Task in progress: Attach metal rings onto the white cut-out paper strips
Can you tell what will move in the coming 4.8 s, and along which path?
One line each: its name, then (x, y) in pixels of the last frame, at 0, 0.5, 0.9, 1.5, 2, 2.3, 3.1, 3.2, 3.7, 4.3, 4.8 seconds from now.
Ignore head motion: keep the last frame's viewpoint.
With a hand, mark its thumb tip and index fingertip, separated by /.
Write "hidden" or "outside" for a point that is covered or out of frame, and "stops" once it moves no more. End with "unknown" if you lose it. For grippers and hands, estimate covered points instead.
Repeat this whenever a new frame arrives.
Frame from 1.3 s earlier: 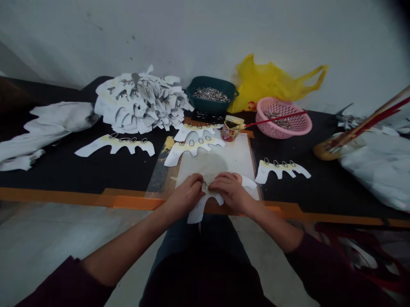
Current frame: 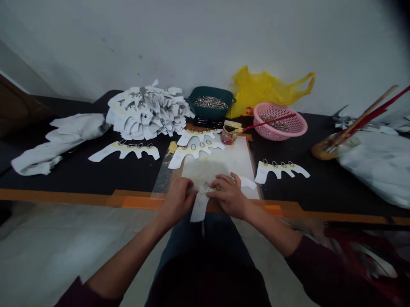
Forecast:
white cut-out strip with metal rings: (207, 189) (215, 193) (213, 195) (216, 198) (220, 189) (204, 193) (200, 201) (200, 201) (196, 199) (211, 215) (209, 201)
left hand: (195, 191)/(195, 187) (203, 191)/(203, 183) (206, 195)/(205, 185) (212, 200)/(207, 189) (194, 212)/(189, 199) (216, 207)/(209, 203) (212, 206)/(208, 202) (212, 206)/(208, 202) (208, 200)/(203, 188) (141, 215)/(204, 193) (215, 193)/(208, 194)
right hand: (218, 196)/(208, 196) (220, 186)/(214, 181) (214, 193)/(211, 188) (216, 193)/(213, 188) (224, 184)/(225, 177) (209, 190)/(210, 183) (210, 199)/(205, 196) (211, 199)/(204, 197) (213, 198)/(205, 196) (234, 197)/(228, 203) (220, 194)/(215, 197)

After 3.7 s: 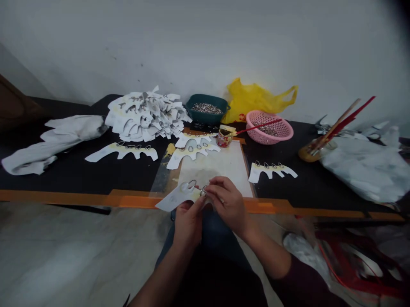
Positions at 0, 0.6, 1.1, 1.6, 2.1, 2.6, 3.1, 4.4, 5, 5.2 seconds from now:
white cut-out strip with metal rings: (195, 194) (211, 202) (207, 197) (205, 200) (208, 191) (207, 195) (207, 198) (204, 194) stops
left hand: (206, 195)/(201, 184) (148, 200)/(203, 187) (212, 189)/(206, 190) (212, 188)/(206, 191) (211, 194)/(203, 192) (209, 196)/(201, 196) (209, 198)/(201, 198) (206, 202)/(200, 202) (202, 202)/(198, 202) (201, 202)/(198, 203)
right hand: (211, 193)/(203, 191) (231, 186)/(225, 191) (217, 190)/(213, 193) (217, 196)/(209, 195) (215, 193)/(213, 186) (215, 197)/(213, 193) (214, 199)/(214, 193) (210, 202)/(208, 202) stops

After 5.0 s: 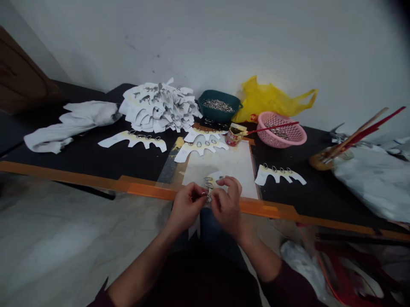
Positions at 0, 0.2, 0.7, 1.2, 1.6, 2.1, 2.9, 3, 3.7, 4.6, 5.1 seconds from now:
white cut-out strip with metal rings: (209, 190) (208, 191) (205, 206) (215, 191) (216, 192) (216, 198) (217, 202) (218, 200) (215, 187) (210, 188) (217, 189)
left hand: (207, 198)/(203, 197) (206, 198)/(203, 198) (207, 201)/(203, 195) (210, 192)/(212, 188) (212, 191)/(213, 195) (212, 193)/(213, 195) (209, 190)/(221, 182) (210, 190)/(225, 181) (209, 182)/(213, 175) (205, 168)/(205, 161) (210, 190)/(219, 180)
right hand: (216, 196)/(212, 198) (214, 196)/(211, 198) (213, 201)/(206, 197) (222, 196)/(219, 199) (222, 195)/(220, 199) (223, 197)/(222, 204) (225, 197)/(224, 203) (226, 195)/(225, 200) (220, 183)/(214, 181) (219, 189)/(213, 187) (219, 188)/(214, 187)

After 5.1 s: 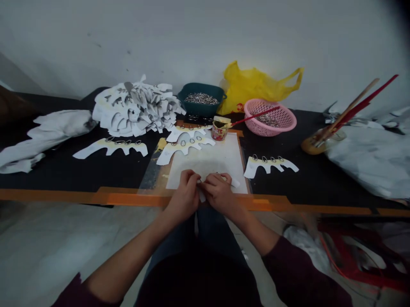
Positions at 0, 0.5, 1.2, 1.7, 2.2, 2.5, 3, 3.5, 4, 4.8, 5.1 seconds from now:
white cut-out strip with metal rings: (201, 189) (202, 192) (201, 192) (202, 191) (202, 190) (202, 189) (202, 189) (202, 190) (199, 189) (189, 196) (190, 198)
left hand: (194, 191)/(203, 180) (198, 186)/(201, 185) (194, 189)/(201, 187) (195, 192)/(202, 189) (196, 194)/(201, 194) (200, 188)/(201, 189) (198, 189)/(201, 189) (198, 190)/(202, 190) (193, 199)/(198, 194) (192, 194)/(194, 192) (192, 196)/(193, 193)
right hand: (204, 188)/(199, 187) (203, 182)/(201, 185) (207, 183)/(203, 188) (208, 182)/(205, 189) (209, 183)/(204, 190) (211, 183)/(206, 190) (213, 189)/(204, 190) (206, 188)/(206, 189) (202, 189)/(197, 180) (192, 200)/(194, 186) (193, 200)/(194, 188)

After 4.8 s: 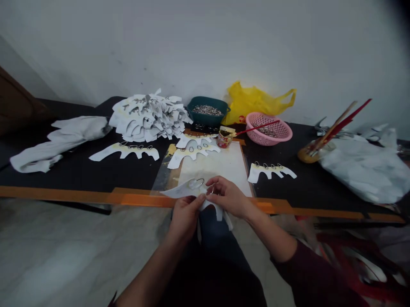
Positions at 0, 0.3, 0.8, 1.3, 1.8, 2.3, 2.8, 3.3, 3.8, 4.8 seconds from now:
white cut-out strip with metal rings: (204, 194) (204, 197) (203, 195) (202, 198) (199, 202) (202, 200) (199, 196) (199, 198) (197, 194) (203, 187)
left hand: (207, 192)/(208, 191) (207, 194)/(206, 193) (206, 199)/(202, 195) (201, 196)/(199, 197) (197, 196)/(198, 191) (193, 198)/(198, 198) (185, 195)/(191, 191) (207, 202)/(203, 192) (204, 198)/(201, 189) (204, 198)/(199, 183)
right hand: (207, 198)/(207, 186) (208, 198)/(207, 188) (207, 194)/(205, 190) (206, 197)/(204, 192) (200, 199)/(201, 193) (201, 189)/(204, 188) (209, 194)/(208, 193) (208, 197)/(205, 196) (209, 195)/(209, 190) (219, 186)/(216, 188)

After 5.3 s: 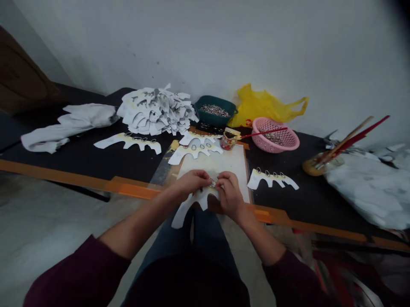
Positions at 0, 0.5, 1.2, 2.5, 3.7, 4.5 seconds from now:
white cut-out strip with metal rings: (205, 193) (206, 200) (207, 196) (205, 198) stops
left hand: (216, 183)/(211, 183) (217, 185)/(212, 185) (207, 190)/(206, 187) (207, 193)/(205, 190) (206, 197)/(204, 195) (204, 197)/(202, 195)
right hand: (220, 186)/(216, 188) (215, 194)/(212, 194) (211, 191)/(210, 181) (211, 196)/(215, 179) (211, 198)/(211, 189) (211, 196)/(208, 197)

